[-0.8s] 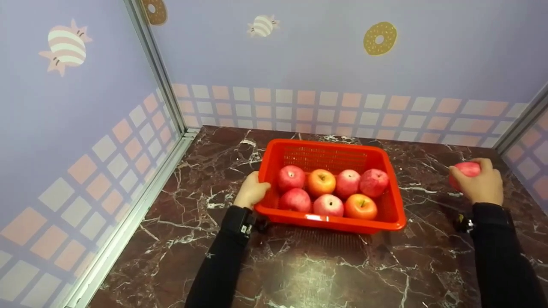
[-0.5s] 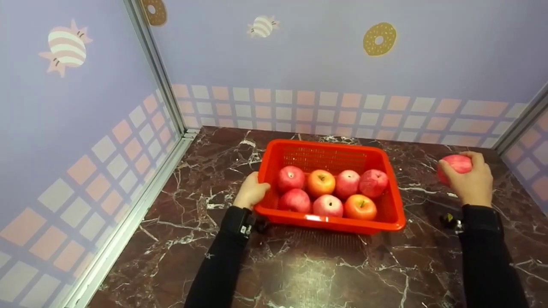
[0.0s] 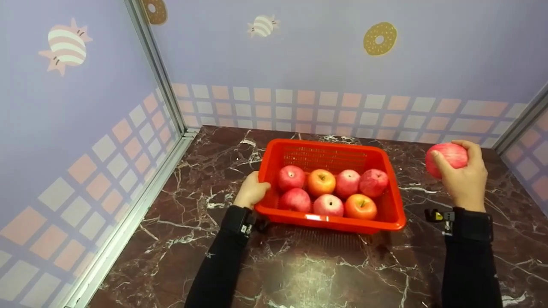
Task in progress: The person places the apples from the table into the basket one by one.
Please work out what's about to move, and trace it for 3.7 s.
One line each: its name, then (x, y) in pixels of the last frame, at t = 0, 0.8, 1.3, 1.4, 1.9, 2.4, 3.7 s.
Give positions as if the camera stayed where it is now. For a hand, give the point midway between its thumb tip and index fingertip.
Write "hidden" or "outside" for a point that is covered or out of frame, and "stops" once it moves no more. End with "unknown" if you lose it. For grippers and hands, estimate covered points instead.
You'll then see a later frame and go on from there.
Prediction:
red apple: (445, 160) (416, 155) (387, 159) (383, 159) (366, 153) (344, 160) (339, 182)
right hand: (440, 143) (410, 140) (379, 145) (375, 146) (357, 142) (333, 153) (326, 180)

